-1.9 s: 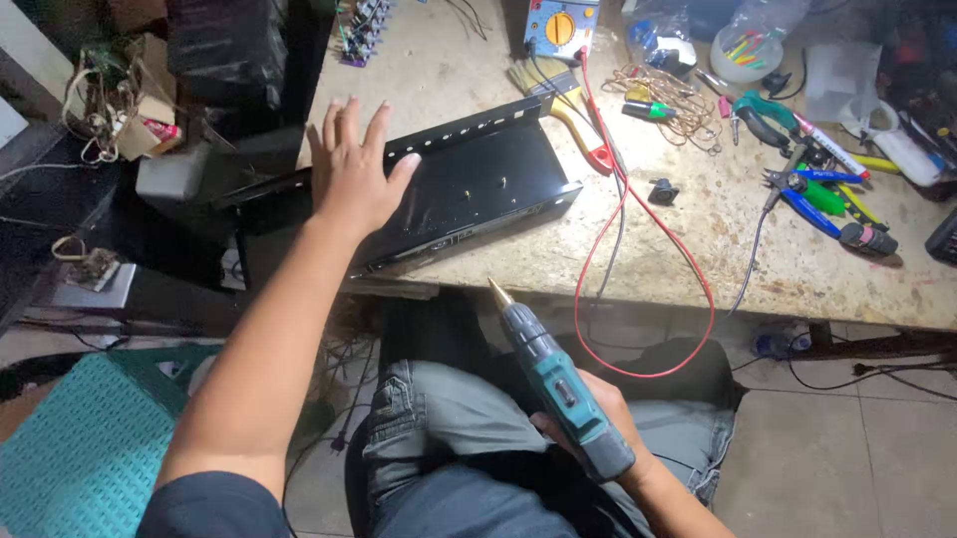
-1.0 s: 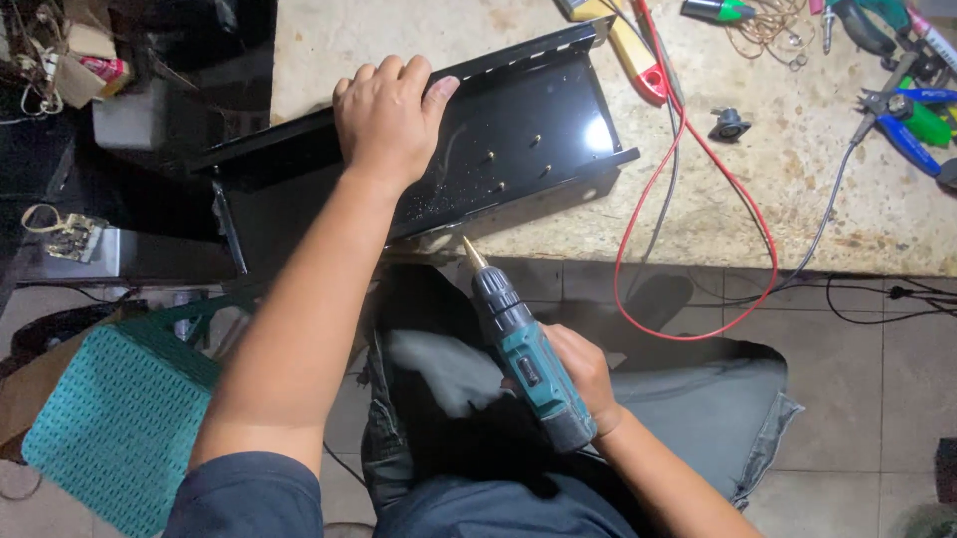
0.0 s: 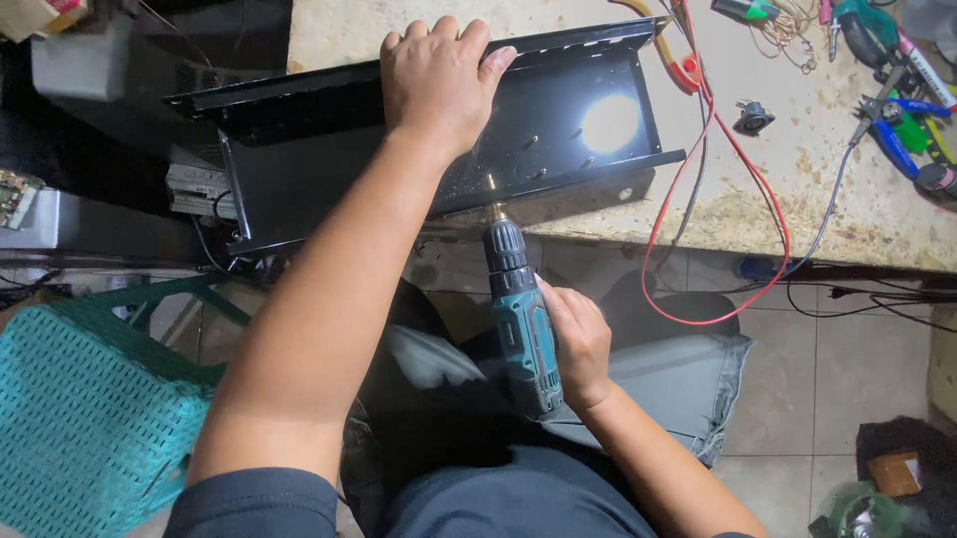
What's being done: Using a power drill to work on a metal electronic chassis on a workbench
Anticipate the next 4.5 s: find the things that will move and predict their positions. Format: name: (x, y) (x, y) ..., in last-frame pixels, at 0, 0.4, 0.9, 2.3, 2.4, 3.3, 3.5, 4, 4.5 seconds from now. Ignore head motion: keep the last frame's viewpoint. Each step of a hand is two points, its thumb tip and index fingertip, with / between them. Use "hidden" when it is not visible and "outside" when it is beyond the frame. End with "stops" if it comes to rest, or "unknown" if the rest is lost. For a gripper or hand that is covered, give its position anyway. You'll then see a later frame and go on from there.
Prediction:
teal cordless drill: (523, 329) (525, 329) (549, 318) (540, 322) stops
right hand: (542, 310)/(539, 280) (535, 310)/(532, 283) (504, 323)/(509, 296) (515, 324)/(542, 339) (520, 326)/(540, 339) (547, 316)/(551, 331) (547, 316)/(544, 318) (546, 316)/(550, 327) (542, 313)/(541, 317)

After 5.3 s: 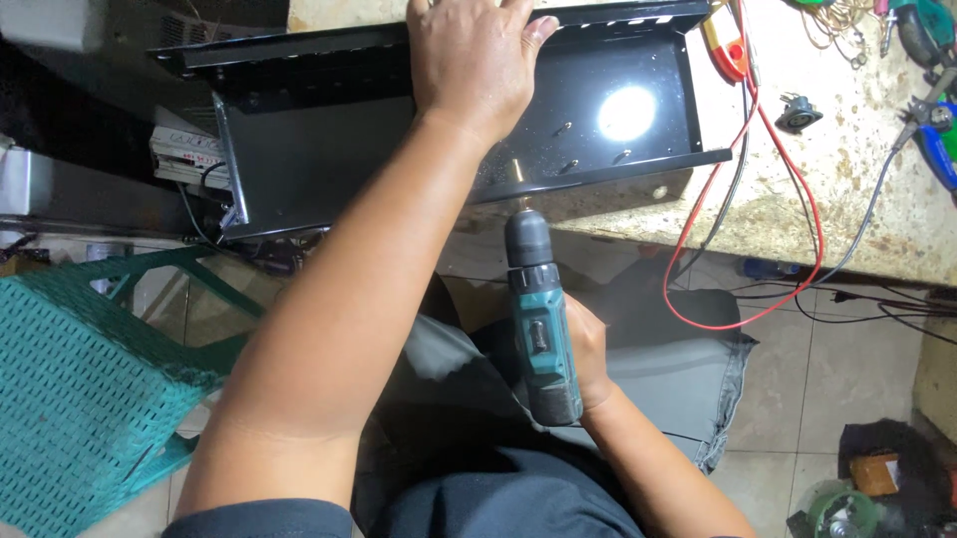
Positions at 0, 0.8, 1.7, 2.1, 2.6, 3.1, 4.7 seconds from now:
teal cordless drill: (541, 329) (550, 325) (555, 327) (554, 329) (563, 332) (557, 327) (558, 322)
black metal chassis: (453, 120) (454, 122) (464, 119) (466, 120) (467, 118) (472, 116) hidden
left hand: (549, 21)/(525, 23) (554, 21)/(527, 3) (553, 24)/(518, 16) stops
right hand: (547, 322)/(562, 338) (522, 323)/(540, 343) (542, 322)/(562, 333) (540, 318)/(560, 329) (545, 323)/(564, 334) (545, 316)/(564, 328) (520, 316)/(532, 330)

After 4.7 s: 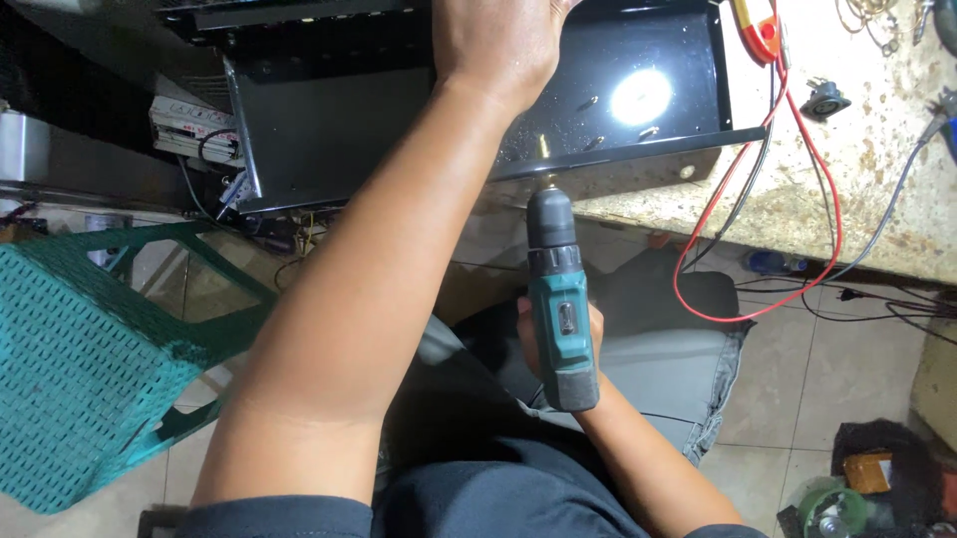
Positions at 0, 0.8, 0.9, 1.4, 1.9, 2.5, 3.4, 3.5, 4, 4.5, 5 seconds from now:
teal cordless drill: (564, 311) (560, 307) (556, 306) (550, 305) (562, 306) (565, 301) (570, 309) (570, 309) (589, 303) (579, 302) (567, 301)
right hand: (525, 304)/(536, 318) (527, 304)/(541, 322) (528, 300)/(548, 317) (522, 304)/(533, 318) (528, 307)/(550, 329) (539, 303)/(558, 322) (550, 312)/(570, 325) (551, 309)/(570, 326) (548, 308)/(557, 313) (539, 304)/(540, 300) (521, 305)/(520, 297)

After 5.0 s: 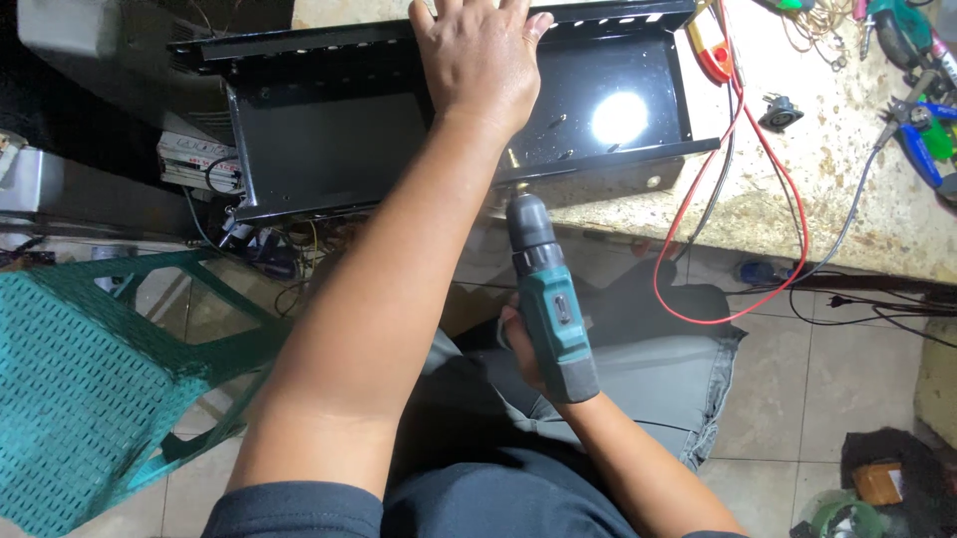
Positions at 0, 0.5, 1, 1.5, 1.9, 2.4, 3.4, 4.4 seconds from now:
left hand: (544, 14)/(524, 14) (541, 17)/(523, 1) (539, 18)/(519, 11) (540, 19)/(519, 7) (538, 22)/(522, 2) (540, 16)/(517, 4) (545, 10)/(520, 17) (541, 17)/outside
right hand: (510, 311)/(509, 304) (500, 320)/(497, 310) (507, 326)/(511, 309) (520, 317)/(520, 315) (531, 308)/(547, 329) (534, 310)/(553, 325) (516, 306)/(522, 319) (535, 314)/(557, 333)

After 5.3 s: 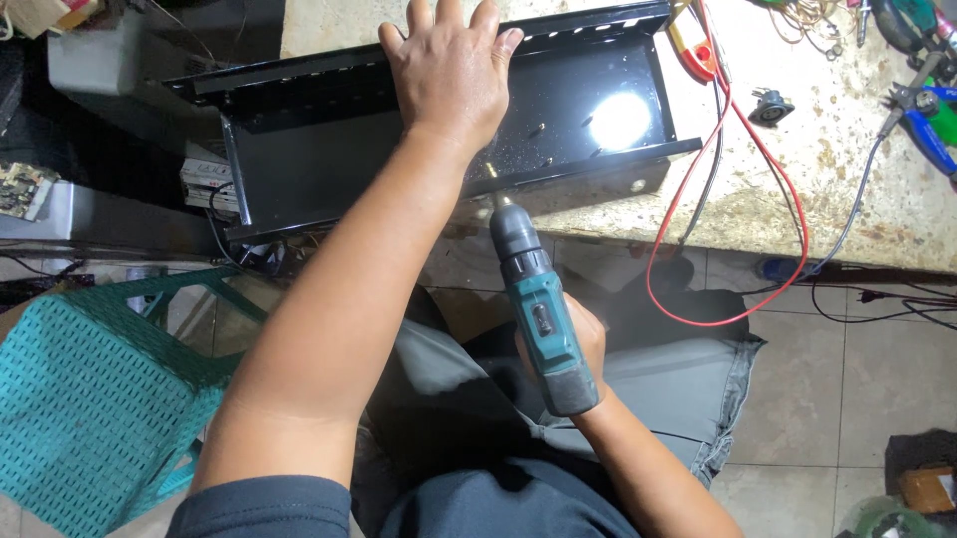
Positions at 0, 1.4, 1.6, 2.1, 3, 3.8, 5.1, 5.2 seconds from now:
teal cordless drill: (543, 317) (532, 314) (524, 312) (543, 308) (527, 305) (697, 393) (860, 186) (860, 186)
small black socket connector: (770, 108) (770, 108) (770, 108) (770, 108) (770, 108) (770, 108) (752, 119) (766, 119)
left hand: (513, 30)/(494, 8) (499, 29)/(501, 31) (497, 27)/(502, 38) (507, 33)/(491, 4) (511, 23)/(490, 17) (500, 26)/(464, 31) (477, 171)/(464, 172) (476, 170)/(462, 173)
right hand: (531, 323)/(549, 334) (491, 318)/(489, 308) (485, 319)/(486, 315) (499, 323)/(499, 318) (483, 324)/(482, 311) (674, 389)/(690, 381) (766, 107)/(758, 102) (717, 134)/(707, 128)

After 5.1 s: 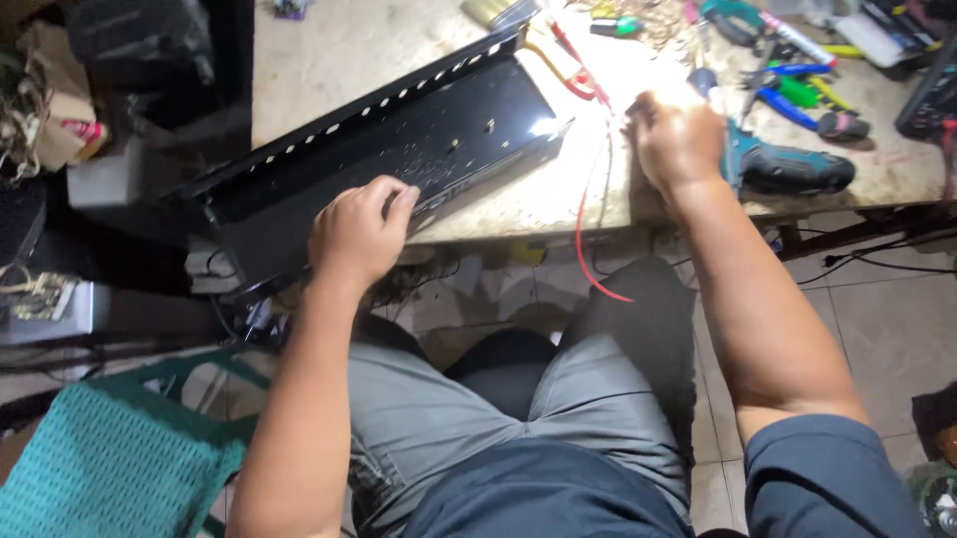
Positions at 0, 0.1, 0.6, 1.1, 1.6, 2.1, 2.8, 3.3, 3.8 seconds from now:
small black socket connector: (634, 120) (635, 116) (437, 206) (448, 204) (441, 205) (439, 203) (439, 204) (435, 210) (618, 141)
left hand: (411, 194)/(404, 199) (409, 192)/(403, 199) (406, 191)/(403, 197) (420, 213)/(405, 203) (424, 225)/(408, 200) (424, 221)/(408, 199) (425, 220)/(408, 202) (419, 226)/(410, 200) (377, 231)/(331, 186)
right hand: (638, 108)/(634, 106) (600, 133)/(594, 132) (437, 224)/(430, 211) (457, 210)/(455, 197) (450, 208)/(451, 198) (454, 205)/(448, 198) (452, 202)/(449, 195) (449, 213)/(446, 208) (614, 161)/(615, 147)

